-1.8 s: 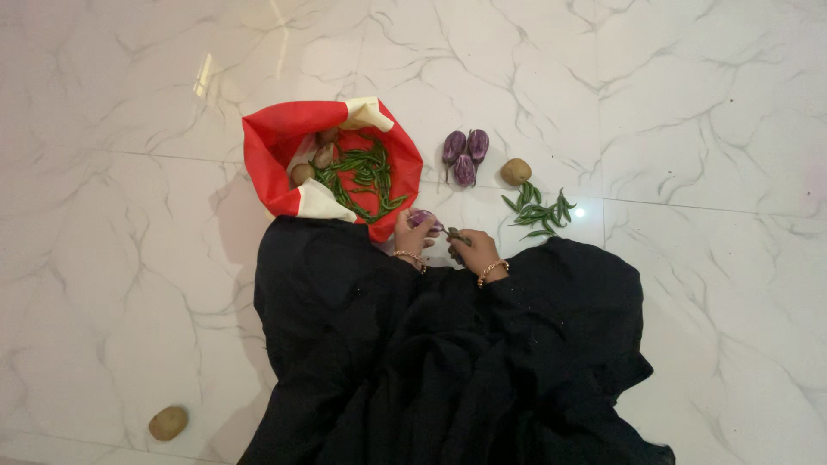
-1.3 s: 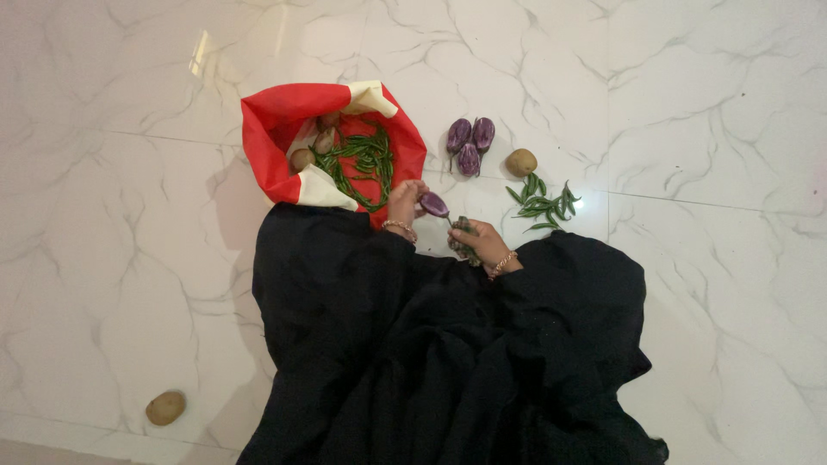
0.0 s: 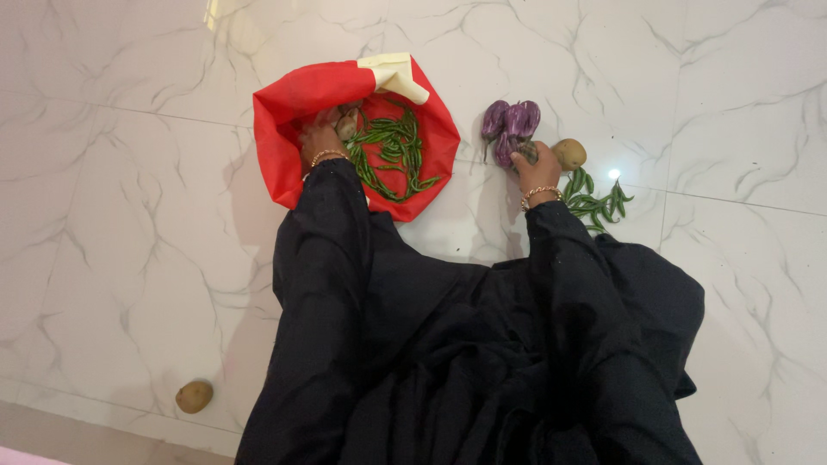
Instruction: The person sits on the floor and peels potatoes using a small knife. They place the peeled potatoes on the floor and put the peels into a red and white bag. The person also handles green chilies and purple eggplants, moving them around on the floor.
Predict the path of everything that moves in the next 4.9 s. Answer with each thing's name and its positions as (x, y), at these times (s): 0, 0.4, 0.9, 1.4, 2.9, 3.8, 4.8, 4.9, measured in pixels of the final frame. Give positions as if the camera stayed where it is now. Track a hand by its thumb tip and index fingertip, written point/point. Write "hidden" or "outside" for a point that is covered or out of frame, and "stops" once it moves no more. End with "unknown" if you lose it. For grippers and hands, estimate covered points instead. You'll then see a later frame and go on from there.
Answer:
small checked cloth: (526, 152) (532, 186) (529, 233) (478, 248) (473, 253) (478, 253) (492, 255) (486, 258)
round brown potato: hidden (395, 135) (472, 244) hidden (458, 233) (458, 235) (468, 243) (465, 241)
left hand: (333, 129)/(329, 116) (401, 145)/(395, 116) (454, 216)/(474, 218) (460, 214)/(479, 220) (449, 208)/(465, 215) (448, 209)/(464, 216) (457, 212)/(472, 222) (456, 212)/(472, 223)
right hand: (514, 156)/(526, 152) (537, 190)/(537, 174) (536, 235)/(544, 212) (477, 268)/(475, 255) (474, 257)/(472, 245) (473, 256)/(476, 247) (484, 251)/(489, 244) (477, 256)/(481, 249)

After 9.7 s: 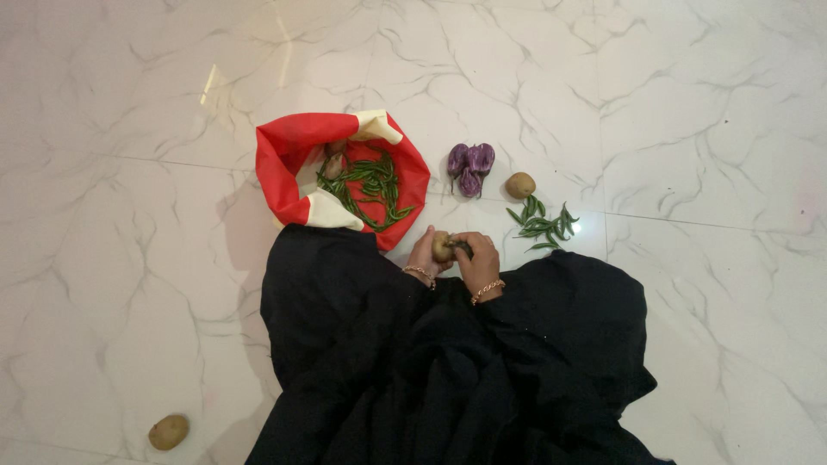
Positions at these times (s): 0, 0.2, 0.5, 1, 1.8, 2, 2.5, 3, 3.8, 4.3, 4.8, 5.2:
small checked cloth: (461, 247) (446, 254) (462, 245) (458, 248) (456, 247) (446, 257) (445, 255) (449, 250) (462, 244) stops
left hand: (429, 224)/(447, 232) (435, 227)/(452, 241) (428, 225)/(447, 234) (426, 225)/(443, 233) (428, 226)/(445, 236) (438, 225)/(450, 238) (436, 229)/(449, 241) (437, 231)/(451, 238) (428, 227)/(442, 234) (433, 230)/(443, 231) (449, 236)/(455, 236) (453, 241)/(458, 239)
right hand: (457, 248)/(454, 239) (448, 253)/(445, 245) (458, 247)/(457, 238) (454, 251)/(453, 243) (453, 250)/(451, 241) (448, 253)/(444, 245) (448, 253)/(446, 244) (450, 249)/(448, 241) (455, 246)/(455, 238) (459, 244)/(458, 235) (468, 235)/(466, 232) (464, 242)/(461, 234)

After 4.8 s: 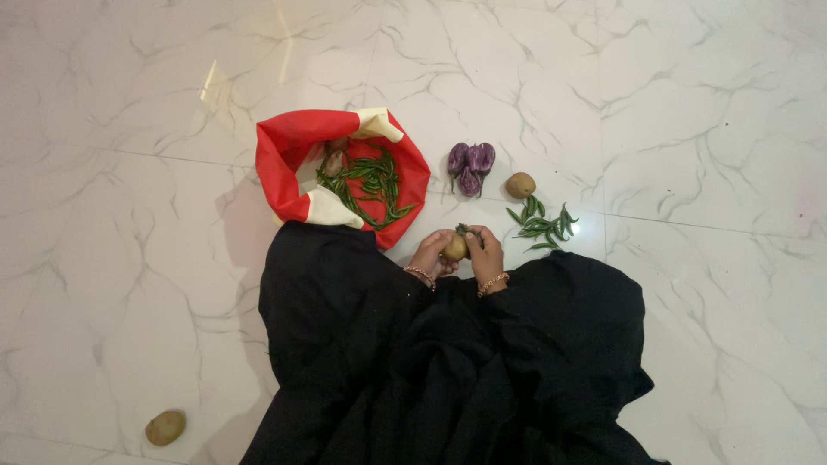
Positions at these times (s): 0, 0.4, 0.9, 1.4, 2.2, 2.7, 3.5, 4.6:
small checked cloth: (469, 235) (464, 238) (471, 232) (463, 228) (444, 231) (456, 229) stops
left hand: (448, 235)/(454, 235) (452, 240)/(456, 238) (449, 235)/(447, 229) (448, 230)/(460, 239) (427, 221)/(447, 239) (443, 227)/(458, 252) (451, 231)/(458, 235) (452, 238)/(448, 230)
right hand: (467, 234)/(464, 231) (462, 240)/(460, 232) (469, 235)/(465, 230) (463, 233)/(460, 226) (451, 241)/(447, 226) (463, 235)/(460, 229) (472, 230)/(459, 235) (456, 243)/(462, 225)

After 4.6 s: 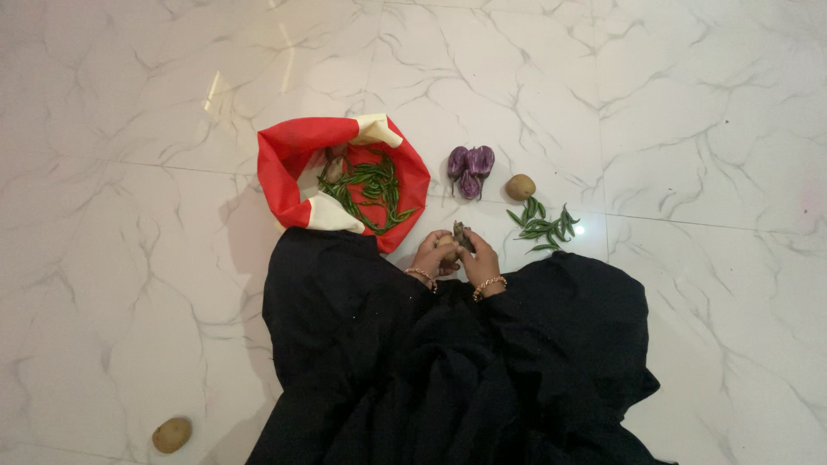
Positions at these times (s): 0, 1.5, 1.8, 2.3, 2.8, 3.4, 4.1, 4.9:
small checked cloth: (463, 235) (566, 173) (551, 170) (558, 174) (560, 176) (560, 177) (465, 241) (452, 248)
round brown potato: (448, 248) (562, 171) (553, 172) (547, 171) (551, 171) (554, 175) stops
pale brown potato: (335, 171) hidden hidden hidden (371, 161) (404, 193) (453, 253) (448, 254)
left hand: (455, 243)/(451, 235) (358, 172)/(339, 157) (362, 192)/(339, 166) (350, 174)/(348, 163) (376, 169)/(367, 156) (396, 192)/(400, 183) (458, 260)/(458, 240) (458, 261)/(456, 248)
right hand: (459, 248)/(464, 229) (546, 178)/(569, 162) (544, 178)/(554, 160) (551, 177)/(560, 167) (554, 179)/(562, 165) (556, 183)/(568, 165) (465, 244)/(462, 235) (454, 248)/(452, 241)

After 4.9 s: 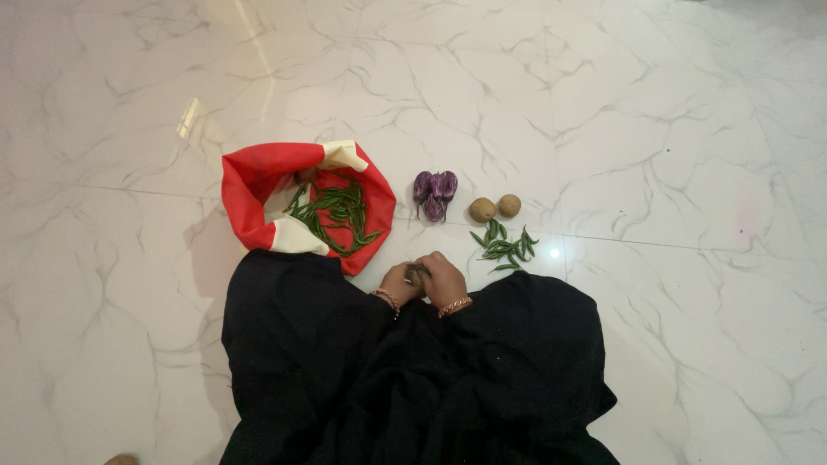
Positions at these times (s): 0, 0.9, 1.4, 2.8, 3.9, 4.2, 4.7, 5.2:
small checked cloth: (417, 271) (419, 269) (416, 270) (411, 268) (436, 263) (438, 250) (412, 267) (429, 260)
left hand: (426, 284)/(424, 272) (428, 281)/(418, 262) (428, 281)/(418, 264) (420, 273)/(417, 269) (416, 269)/(422, 256) (423, 276)/(428, 262) (418, 272)/(417, 257) (418, 273)/(416, 250)
right hand: (420, 271)/(418, 265) (428, 271)/(422, 260) (425, 272)/(415, 264) (424, 275)/(412, 268) (438, 257)/(434, 249) (444, 251)/(445, 240) (410, 268)/(409, 260) (425, 262)/(423, 255)

